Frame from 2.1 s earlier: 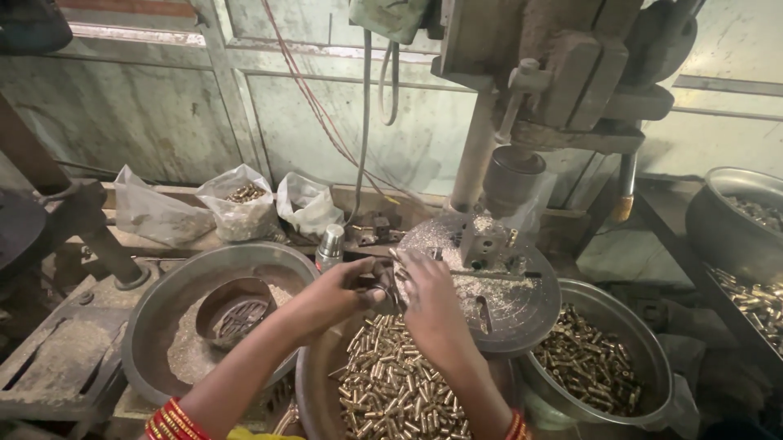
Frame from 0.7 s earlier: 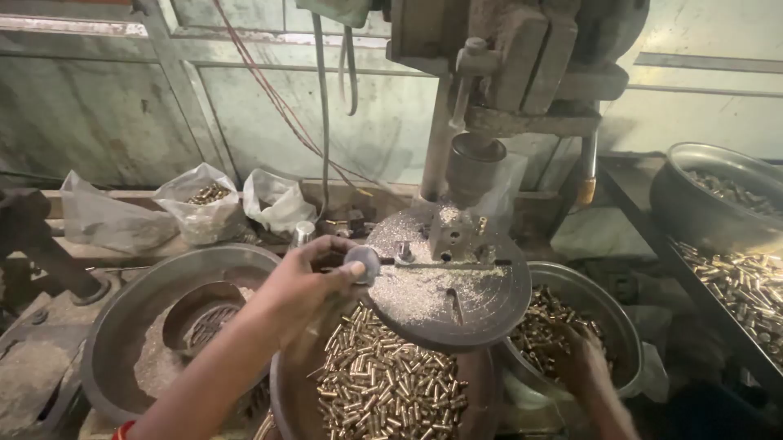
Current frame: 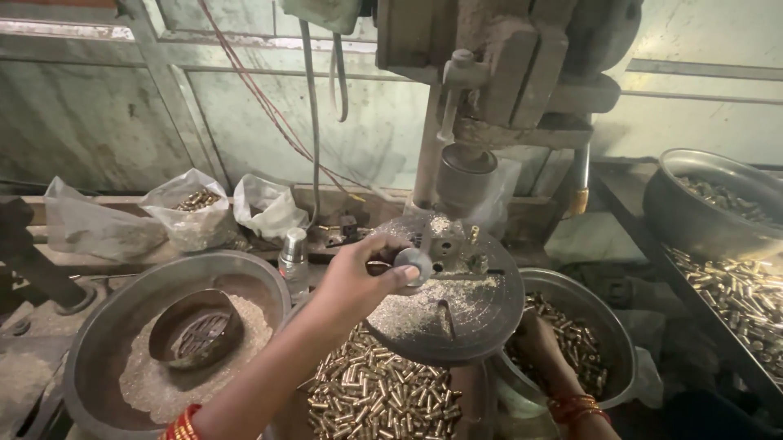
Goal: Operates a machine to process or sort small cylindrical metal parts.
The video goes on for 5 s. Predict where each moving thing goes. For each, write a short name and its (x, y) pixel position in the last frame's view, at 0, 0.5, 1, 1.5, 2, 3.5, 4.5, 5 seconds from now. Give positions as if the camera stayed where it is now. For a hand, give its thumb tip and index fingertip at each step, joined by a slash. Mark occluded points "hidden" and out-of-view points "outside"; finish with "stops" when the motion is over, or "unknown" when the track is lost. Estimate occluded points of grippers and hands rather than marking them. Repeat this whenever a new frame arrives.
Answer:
round grey metal holder die: (412, 265) (426, 268) (427, 271) (452, 290) (442, 294) (452, 277) (416, 273) (457, 294)
small brass cylinder: hidden hidden hidden (494, 286) (470, 286) hidden (471, 315) (471, 315)
left hand: (416, 272)/(416, 257) (426, 272)/(427, 255) (429, 275)/(431, 261) (447, 290)/(456, 280) (439, 292)/(443, 288) (436, 276)/(422, 224) (418, 278)/(421, 258) (454, 302)/(459, 283)
right hand: (510, 330)/(509, 321) (527, 331)/(518, 321) (534, 313)/(536, 302) (503, 296)/(502, 276) (482, 290)/(475, 271) (541, 156)/(547, 127) (528, 328)/(533, 313) (519, 287)/(529, 274)

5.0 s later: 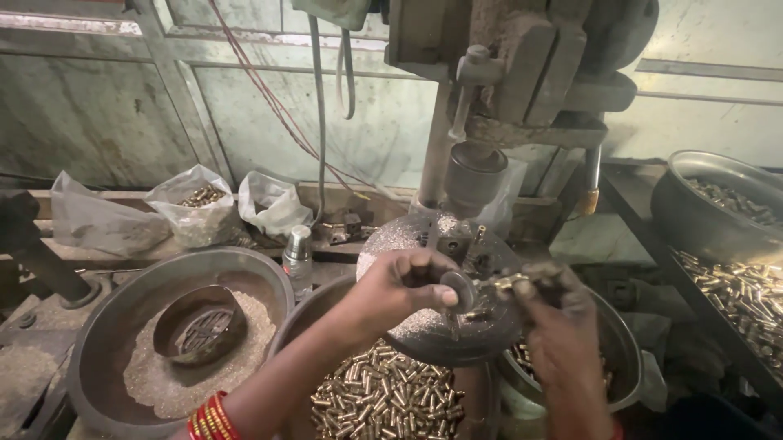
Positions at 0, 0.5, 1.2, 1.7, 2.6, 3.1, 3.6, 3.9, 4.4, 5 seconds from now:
round grey metal holder die: (456, 291) (448, 294) (446, 274) (444, 268) (447, 270) (412, 275) (432, 283) (431, 288) (429, 279) (442, 268)
small brass cylinder: (505, 282) (479, 286) (446, 257) (445, 251) hidden hidden hidden hidden hidden hidden
small brass cylinder: hidden hidden hidden hidden hidden hidden (495, 282) (462, 282) (440, 261) (441, 252)
left hand: (453, 299)/(459, 280) (445, 295)/(449, 289) (438, 283)/(445, 264) (441, 272)/(421, 211) (442, 281)/(456, 264) (412, 279)/(417, 256) (429, 289)/(439, 274) (427, 295)/(434, 280) (425, 287)/(429, 276) (426, 268)/(399, 205)
right hand: (518, 286)/(528, 273) (491, 285)/(498, 277) (483, 288)/(479, 274) (537, 157)/(547, 136) (513, 326)/(512, 314) (534, 324)/(537, 318) (487, 292)/(498, 263) (470, 293)/(465, 270) (475, 290)/(467, 267) (513, 268)/(536, 247)

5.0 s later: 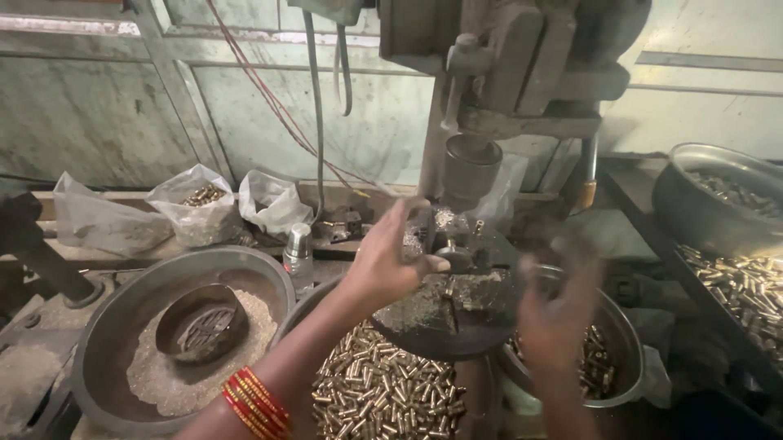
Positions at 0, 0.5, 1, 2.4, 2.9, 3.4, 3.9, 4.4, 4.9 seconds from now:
round grey metal holder die: (451, 260) (459, 275) (448, 254) (420, 264) (425, 271) (430, 287) (439, 270) (433, 260) (440, 279)
steel feed lever with orange tip: (590, 171) (590, 171) (590, 171) (590, 171) (590, 171) (590, 171) (590, 171) (563, 151) (561, 165)
small brass cylinder: (450, 244) (458, 259) hidden hidden hidden hidden hidden hidden hidden
small brass cylinder: hidden hidden hidden hidden (462, 263) (453, 278) hidden hidden hidden
left hand: (435, 261)/(406, 196) (455, 278)/(431, 217) (440, 267)/(452, 238) (418, 269)/(430, 255) (422, 280)/(427, 263) (429, 289)/(430, 280) (434, 280)/(441, 255) (427, 268)/(412, 206) (426, 282)/(409, 232)
right hand: (526, 259)/(550, 238) (545, 124)/(549, 100) (536, 230)/(534, 219) (442, 283)/(433, 256) (472, 266)/(472, 251) (462, 280)/(460, 263) (485, 284)/(478, 268) (532, 162)/(552, 130) (534, 143)/(537, 115)

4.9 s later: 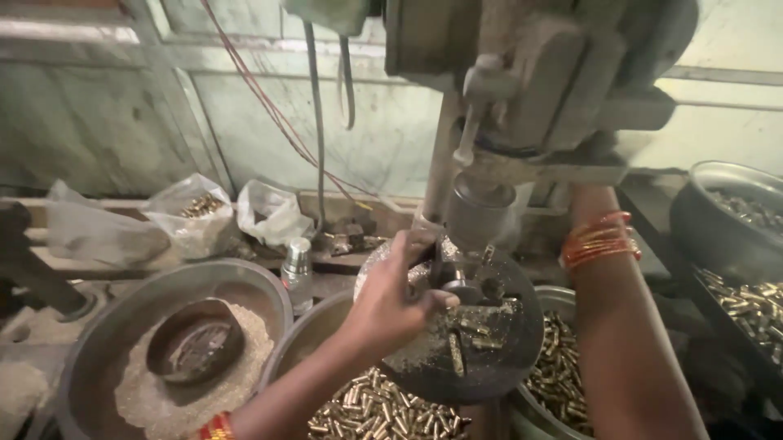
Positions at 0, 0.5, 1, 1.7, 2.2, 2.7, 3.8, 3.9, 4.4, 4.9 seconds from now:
round grey metal holder die: (462, 291) (457, 272) (441, 287) (421, 278) (437, 290) (447, 279) (454, 282) (450, 274) (447, 291) (398, 261)
steel feed lever with orange tip: (593, 173) (588, 191) stops
small brass cylinder: hidden hidden hidden (518, 280) (461, 283) (451, 262) hidden hidden hidden hidden
left hand: (448, 294)/(429, 240) (454, 279)/(465, 255) (443, 297)/(449, 280) (418, 280)/(425, 259) (435, 300)/(442, 284) (444, 285)/(444, 264) (448, 281)/(428, 234) (447, 275)/(435, 237) (450, 304)/(457, 289) (398, 266)/(399, 245)
right hand: (556, 148)/(560, 120) (522, 332)/(520, 309) (530, 337)/(526, 333) (515, 286)/(532, 262) (472, 286)/(472, 274) (493, 291)/(487, 277) (540, 139)/(539, 128) (547, 153)/(547, 146) (523, 332)/(519, 325) (527, 330)/(527, 326)

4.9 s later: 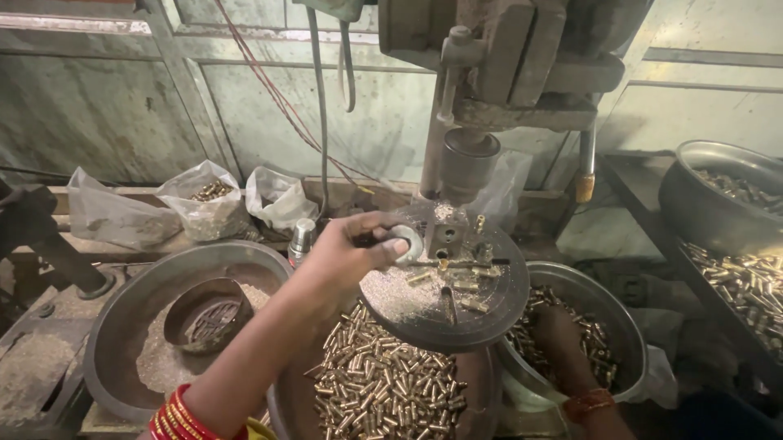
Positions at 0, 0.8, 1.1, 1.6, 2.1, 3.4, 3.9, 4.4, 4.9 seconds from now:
round grey metal holder die: (405, 243) (440, 269) (439, 281) (448, 270) (450, 260) (460, 255) (454, 260) (416, 257) (441, 271)
small brass cylinder: hidden (469, 264) (460, 271) (453, 250) (449, 240) hidden hidden hidden hidden
left hand: (405, 248)/(406, 228) (437, 274)/(444, 259) (436, 284)/(438, 272) (440, 279)/(451, 257) (446, 264)/(429, 223) (460, 265)/(465, 240) (462, 269)/(463, 249) (418, 263)/(416, 235) (436, 278)/(445, 261)
right hand: (535, 319)/(535, 316) (480, 265)/(476, 251) (472, 272)/(465, 259) (501, 280)/(496, 263) (497, 278)/(491, 264) (550, 288)/(543, 267) (522, 322)/(524, 313) (552, 314)/(551, 309) (516, 281)/(516, 263)

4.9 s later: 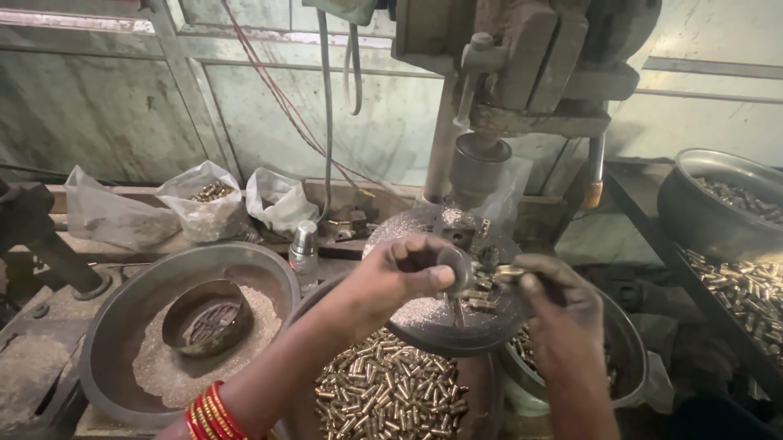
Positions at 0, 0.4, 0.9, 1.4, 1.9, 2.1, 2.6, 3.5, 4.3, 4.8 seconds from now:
round grey metal holder die: (453, 269) (458, 283) (446, 261) (448, 276) (453, 266) (460, 266) (451, 250) (455, 272) (435, 287) (413, 261)
steel feed lever with orange tip: (595, 171) (595, 171) (595, 171) (595, 171) (595, 171) (595, 171) (595, 171) (599, 186) (589, 180) (589, 180)
small brass cylinder: (509, 273) (495, 266) (478, 262) (467, 254) (457, 246) (455, 242) (450, 233) hidden hidden hidden
left hand: (449, 275)/(456, 259) (454, 291)/(461, 273) (441, 264)/(449, 250) (444, 278)/(452, 267) (447, 274)/(449, 252) (455, 273)/(459, 251) (437, 255)/(425, 189) (446, 283)/(454, 249) (441, 292)/(446, 274) (413, 263)/(421, 252)
right hand: (523, 280)/(523, 262) (506, 267)/(503, 254) (482, 280)/(485, 250) (491, 288)/(469, 251) (498, 296)/(492, 269) (497, 300)/(489, 279) (570, 183)/(621, 135) (556, 225)/(562, 210) (520, 328)/(520, 321) (556, 290)/(557, 282)

